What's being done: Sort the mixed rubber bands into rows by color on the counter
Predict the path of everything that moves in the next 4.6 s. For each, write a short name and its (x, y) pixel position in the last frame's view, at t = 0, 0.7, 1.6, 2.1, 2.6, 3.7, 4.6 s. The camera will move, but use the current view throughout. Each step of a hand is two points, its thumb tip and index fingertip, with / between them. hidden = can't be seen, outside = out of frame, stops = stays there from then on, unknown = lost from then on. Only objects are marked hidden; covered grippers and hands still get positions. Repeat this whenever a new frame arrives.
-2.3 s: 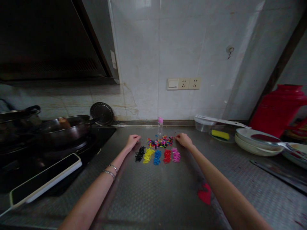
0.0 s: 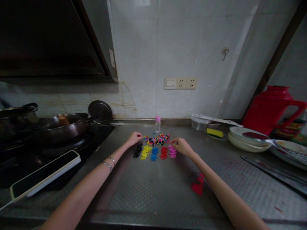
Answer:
yellow rubber band: (144, 137) (146, 146) hidden hidden hidden hidden hidden
red rubber band: hidden hidden (169, 138) (168, 134) (168, 136) (166, 145) hidden
left hand: (144, 137)/(144, 138) (145, 148)/(147, 147) (138, 141)/(140, 140) (138, 141)/(139, 140) (138, 141)/(139, 141) (138, 142)/(139, 141) (146, 137)/(147, 138)
right hand: (173, 144)/(170, 144) (179, 144)/(176, 142) (171, 140)/(168, 140) (170, 136)/(168, 135) (170, 138)/(168, 138) (168, 147)/(164, 148) (172, 147)/(169, 147)

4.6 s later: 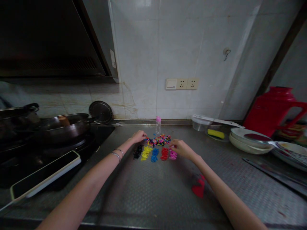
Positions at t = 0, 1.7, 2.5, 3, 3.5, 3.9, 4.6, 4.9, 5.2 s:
red rubber band: (147, 139) (161, 142) (160, 143) (164, 155) (164, 157) hidden hidden hidden hidden
left hand: (146, 138)/(147, 138) (161, 143)/(162, 143) (159, 144)/(160, 144) (163, 159)/(164, 159) (162, 159)/(164, 159) (150, 140)/(153, 140) (142, 136)/(144, 136) (143, 137)/(146, 137) (144, 138)/(146, 137)
right hand: (172, 148)/(169, 148) (162, 147)/(159, 142) (163, 145)/(161, 144) (169, 149)/(166, 148) (172, 145)/(169, 144) (163, 145)/(163, 144) (163, 143)/(164, 144) (166, 142)/(166, 144) (165, 139)/(166, 141)

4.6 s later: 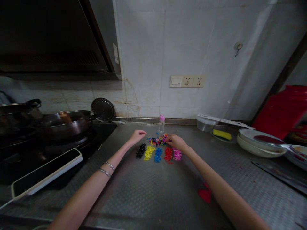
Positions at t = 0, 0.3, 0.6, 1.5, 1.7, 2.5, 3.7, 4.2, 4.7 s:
blue rubber band: hidden hidden (169, 136) (164, 133) (160, 132) (156, 139) hidden hidden hidden
left hand: (145, 135)/(147, 135) (147, 136)/(149, 136) (147, 137)/(150, 136) (150, 136)/(150, 135) (156, 139)/(155, 137) (146, 139)/(147, 140) (150, 142)/(153, 141) (151, 141)/(153, 143) (152, 136)/(152, 137)
right hand: (167, 142)/(168, 144) (170, 142)/(170, 144) (169, 139)/(169, 141) (166, 136)/(163, 134) (162, 135)/(160, 132) (157, 139)/(155, 139) (164, 139)/(161, 139) stops

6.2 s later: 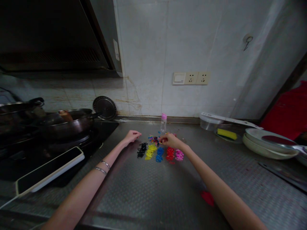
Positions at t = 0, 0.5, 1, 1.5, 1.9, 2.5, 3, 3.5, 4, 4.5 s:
yellow rubber band: hidden hidden (150, 136) (152, 136) (151, 134) (144, 141) (144, 140) (150, 145) hidden hidden
left hand: (142, 134)/(141, 136) (144, 136)/(144, 137) (151, 136)/(151, 137) (151, 136)/(151, 136) (150, 134)/(151, 135) (143, 141)/(144, 142) (142, 140)/(143, 141) (151, 147)/(151, 147) (150, 144)/(151, 145) (142, 136)/(141, 137)
right hand: (164, 142)/(160, 142) (157, 143)/(154, 141) (163, 137)/(160, 135) (163, 136)/(160, 134) (166, 135)/(162, 134) (172, 138)/(169, 136) (168, 139)/(166, 138) (169, 140)/(166, 139) (169, 139)/(167, 138) (171, 137)/(168, 136)

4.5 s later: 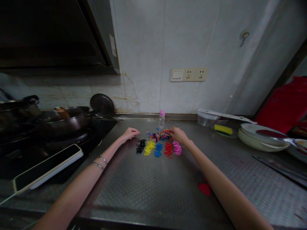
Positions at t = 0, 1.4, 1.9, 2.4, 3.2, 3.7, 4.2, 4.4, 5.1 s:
red rubber band: (166, 131) (171, 139) hidden hidden hidden hidden hidden hidden hidden
blue rubber band: hidden hidden (150, 135) (158, 139) hidden hidden hidden hidden hidden
black rubber band: hidden hidden hidden hidden (153, 132) (140, 136) (139, 139) hidden hidden
yellow rubber band: hidden hidden hidden hidden hidden hidden hidden (159, 135) (152, 139)
left hand: (140, 133)/(140, 134) (139, 134)/(139, 135) (149, 136)/(150, 136) (156, 141)/(157, 141) (153, 132)/(154, 134) (140, 136)/(141, 137) (139, 138)/(141, 137) stops
right hand: (169, 133)/(167, 133) (174, 141)/(169, 139) (178, 139)/(174, 137) (177, 140)/(173, 138) (178, 140)/(174, 139) (178, 141)/(173, 139) (171, 139)/(166, 138) (161, 140)/(158, 139) (155, 140)/(153, 139)

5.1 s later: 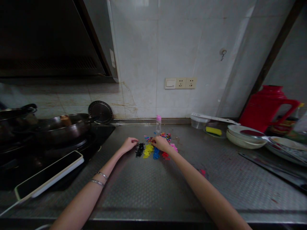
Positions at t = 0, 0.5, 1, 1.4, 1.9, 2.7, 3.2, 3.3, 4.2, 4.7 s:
left hand: (136, 143)/(139, 142) (137, 143)/(139, 142) (137, 142)/(139, 142) (142, 140)/(143, 140) (152, 143)/(152, 144) (149, 142)/(150, 144) (141, 139)/(142, 139) (140, 138)/(140, 138) stops
right hand: (153, 144)/(151, 142) (156, 141)/(152, 140) (174, 141)/(170, 139) (178, 142)/(173, 140) (177, 142)/(173, 141) (177, 143)/(172, 141) (174, 141)/(170, 140) (173, 140)/(169, 139) stops

